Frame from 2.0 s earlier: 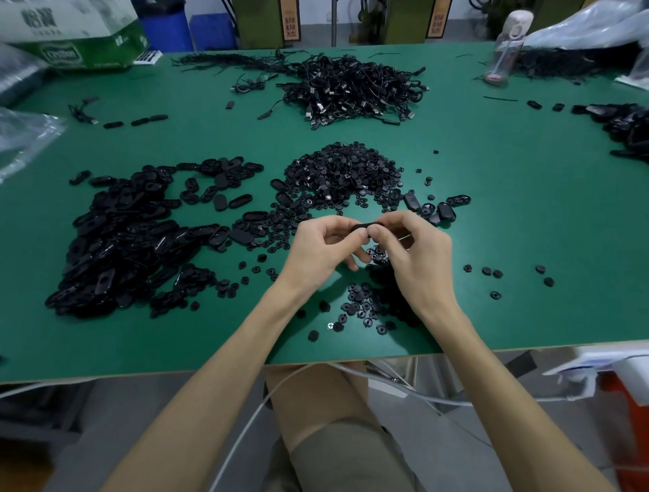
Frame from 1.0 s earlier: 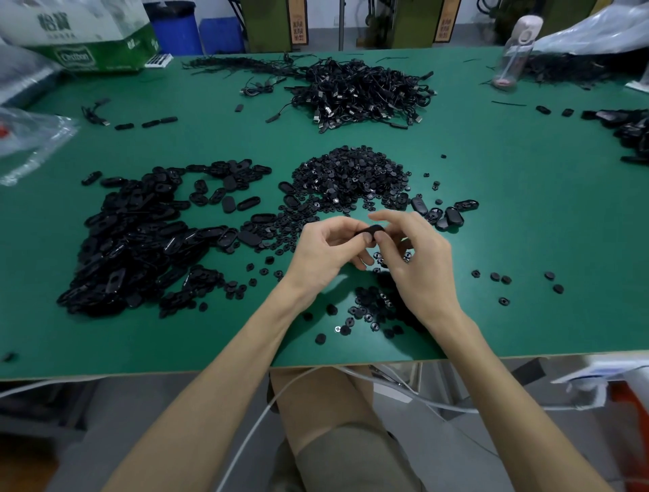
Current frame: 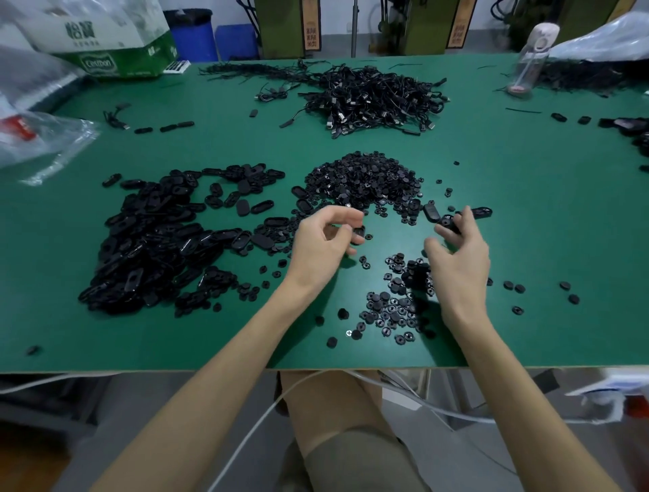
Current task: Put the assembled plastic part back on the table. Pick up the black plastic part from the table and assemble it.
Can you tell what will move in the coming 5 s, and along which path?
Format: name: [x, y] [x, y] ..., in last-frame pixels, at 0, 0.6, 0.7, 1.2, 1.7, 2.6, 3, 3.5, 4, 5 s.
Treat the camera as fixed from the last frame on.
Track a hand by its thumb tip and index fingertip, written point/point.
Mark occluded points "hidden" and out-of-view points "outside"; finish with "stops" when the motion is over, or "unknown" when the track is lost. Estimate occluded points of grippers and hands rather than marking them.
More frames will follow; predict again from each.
black oval plastic shell: hidden hidden hidden [208, 225] [207, 229] [291, 222] [364, 233] [371, 239] [371, 236] [379, 242]
left hand: [341, 229]/[356, 220] [202, 236]/[191, 228] [206, 249]/[188, 244] [211, 238]/[197, 238] [198, 226]/[189, 242] [288, 231]/[290, 229] [364, 237]/[364, 222] [372, 254]/[374, 226] [372, 252]/[369, 233] [374, 256]/[384, 242]
right hand: [434, 240]/[471, 202] [414, 234]/[413, 219] [414, 235]/[411, 222] [384, 248]/[384, 237] [366, 265]/[370, 257] [364, 265]/[369, 262] [386, 240]/[386, 245] [389, 245]/[389, 240] [390, 243]/[391, 237] [389, 250]/[385, 246]

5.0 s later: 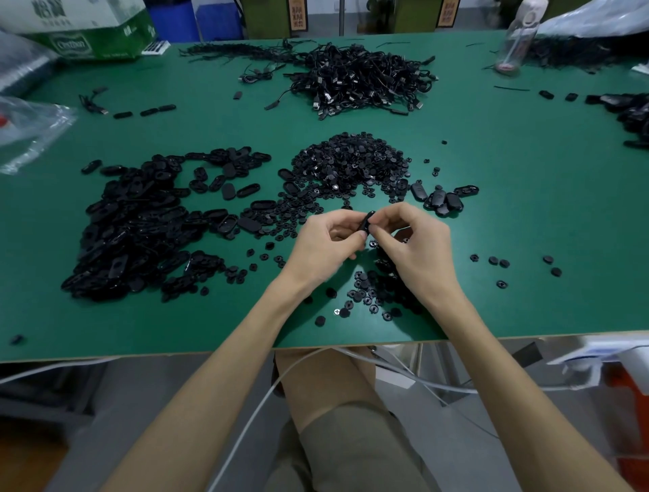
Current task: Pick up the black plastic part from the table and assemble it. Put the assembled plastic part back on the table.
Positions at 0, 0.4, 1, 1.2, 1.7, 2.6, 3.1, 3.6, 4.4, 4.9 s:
black oval plastic shell: [366, 221] [368, 221] [367, 218] [366, 220] [360, 227] [428, 186] hidden hidden hidden hidden
black oval plastic shell: hidden hidden hidden hidden hidden hidden [218, 249] [334, 216] [246, 192] [341, 210]
small round black button: hidden hidden hidden hidden hidden hidden hidden hidden [363, 238] [379, 222]
left hand: [362, 235]/[371, 221] [362, 236]/[372, 221] [361, 226]/[367, 214] [360, 229]/[368, 217] [350, 234]/[364, 220] [251, 222]/[263, 217] [220, 251]/[215, 243] [339, 221]/[343, 207] [248, 191]/[246, 175] [343, 209]/[346, 196]
right hand: [376, 229]/[372, 224] [376, 229]/[374, 226] [380, 218]/[373, 207] [373, 220]/[371, 213] [369, 231]/[366, 218] [416, 212]/[440, 178] [366, 228]/[371, 208] [355, 245]/[359, 242] [368, 230]/[364, 227] [388, 217]/[373, 218]

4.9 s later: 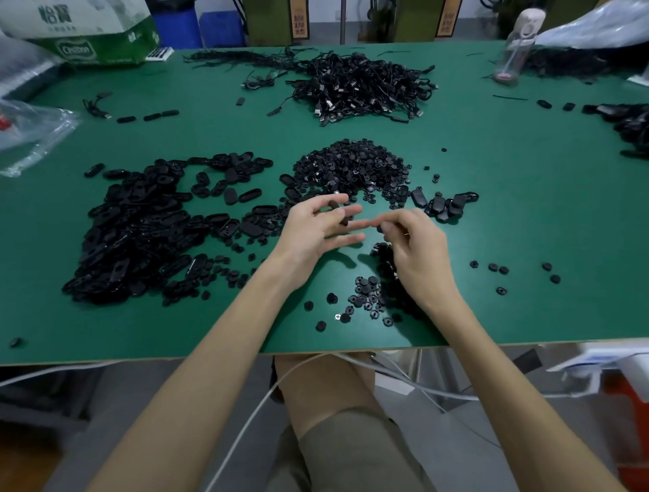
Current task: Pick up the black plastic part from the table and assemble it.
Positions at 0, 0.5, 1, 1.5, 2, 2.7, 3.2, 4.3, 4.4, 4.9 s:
black oval plastic shell: [342, 215] [345, 217] [361, 219] [362, 220] [358, 218] [367, 223] [373, 225] [366, 232] [363, 233] [364, 227]
left hand: [344, 214]/[347, 202] [347, 226]/[350, 203] [358, 230]/[358, 214] [358, 232]/[361, 212] [358, 220]/[355, 217] [360, 224]/[363, 213] [366, 229]/[367, 221] [363, 237]/[360, 228] [361, 238]/[362, 228] [358, 232]/[359, 222]
right hand: [389, 223]/[374, 224] [385, 226]/[379, 217] [386, 225]/[375, 213] [381, 227]/[381, 220] [375, 229]/[375, 224] [378, 228]/[378, 226] [377, 225]/[385, 223] [374, 232]/[374, 227] [372, 234]/[371, 229] [377, 232]/[371, 219]

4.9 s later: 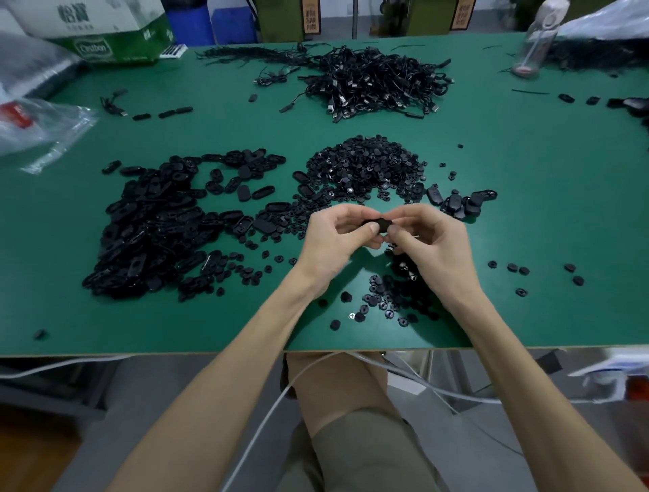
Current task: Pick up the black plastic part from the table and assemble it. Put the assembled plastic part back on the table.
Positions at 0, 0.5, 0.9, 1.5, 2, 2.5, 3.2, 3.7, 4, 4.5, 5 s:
black oval plastic shell: [379, 225] [431, 192] hidden hidden hidden hidden hidden hidden hidden hidden hidden
black oval plastic shell: hidden hidden hidden [348, 203] [377, 218] [381, 221] [374, 228] [372, 227] [373, 225] [380, 223] [384, 224]
left hand: [373, 231]/[374, 221] [320, 208]/[333, 197] [223, 221]/[212, 220] [349, 216]/[349, 203] [376, 231]/[376, 216] [380, 234]/[382, 216] [372, 224]/[372, 213] [371, 228]/[374, 214] [371, 224]/[370, 216] [369, 219]/[370, 216] [378, 226]/[375, 222]
right hand: [393, 231]/[387, 218] [430, 214]/[441, 185] [425, 223]/[459, 190] [382, 238]/[387, 234] [409, 217]/[412, 213] [394, 225]/[400, 215] [393, 230]/[396, 214] [399, 226]/[386, 216] [394, 226]/[395, 218] [395, 225]/[397, 221] [394, 229]/[392, 225]

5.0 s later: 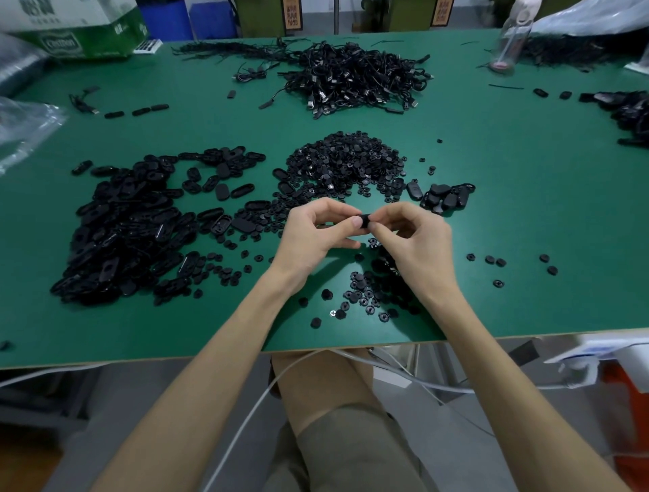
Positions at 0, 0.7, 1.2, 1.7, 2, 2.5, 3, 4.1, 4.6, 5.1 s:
black oval plastic shell: [363, 220] [368, 223] [360, 224] [355, 219] [353, 213] [417, 173] hidden hidden hidden hidden
black oval plastic shell: hidden hidden hidden hidden hidden hidden hidden [326, 205] [340, 213] [354, 218]
left hand: [358, 223]/[355, 218] [360, 230]/[362, 221] [356, 232]/[360, 223] [353, 225]/[357, 216] [348, 221]/[350, 215] [294, 199]/[302, 187] [159, 224]/[163, 218] [323, 196]/[341, 197] [333, 209]/[333, 204] [344, 219]/[344, 214]
right hand: [374, 225]/[371, 221] [365, 228]/[376, 225] [367, 229]/[369, 225] [377, 231]/[365, 221] [379, 230]/[359, 217] [406, 213]/[423, 175] [352, 240]/[361, 224] [368, 226]/[361, 222] [372, 219]/[367, 218] [369, 226]/[371, 219]

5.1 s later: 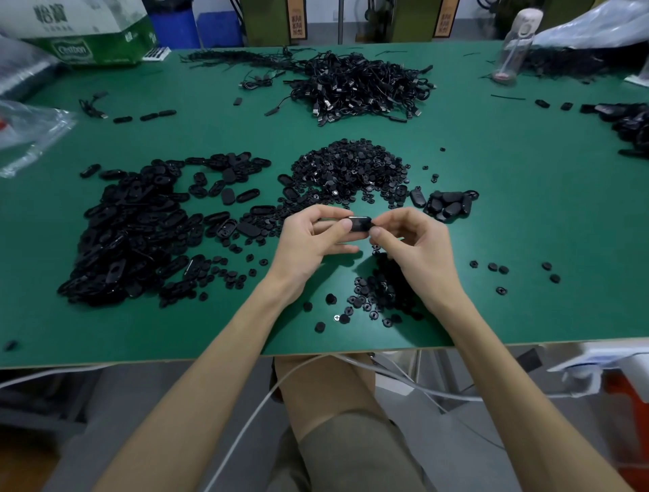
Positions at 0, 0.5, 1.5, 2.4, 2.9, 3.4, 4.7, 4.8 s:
black oval plastic shell: [228, 197] [228, 197] [228, 197] [228, 197] [228, 197] [228, 197] [227, 197] [259, 204]
left hand: [349, 225]/[349, 220] [360, 238]/[359, 228] [357, 240]/[358, 229] [353, 240]/[357, 229] [351, 232]/[352, 223] [168, 220]/[169, 210] [219, 190]/[224, 188] [259, 206]/[270, 200]
right hand: [373, 231]/[376, 225] [374, 234]/[375, 228] [370, 240]/[369, 233] [376, 243]/[366, 235] [377, 231]/[365, 223] [392, 225]/[410, 189] [355, 246]/[356, 230] [355, 247]/[356, 231]

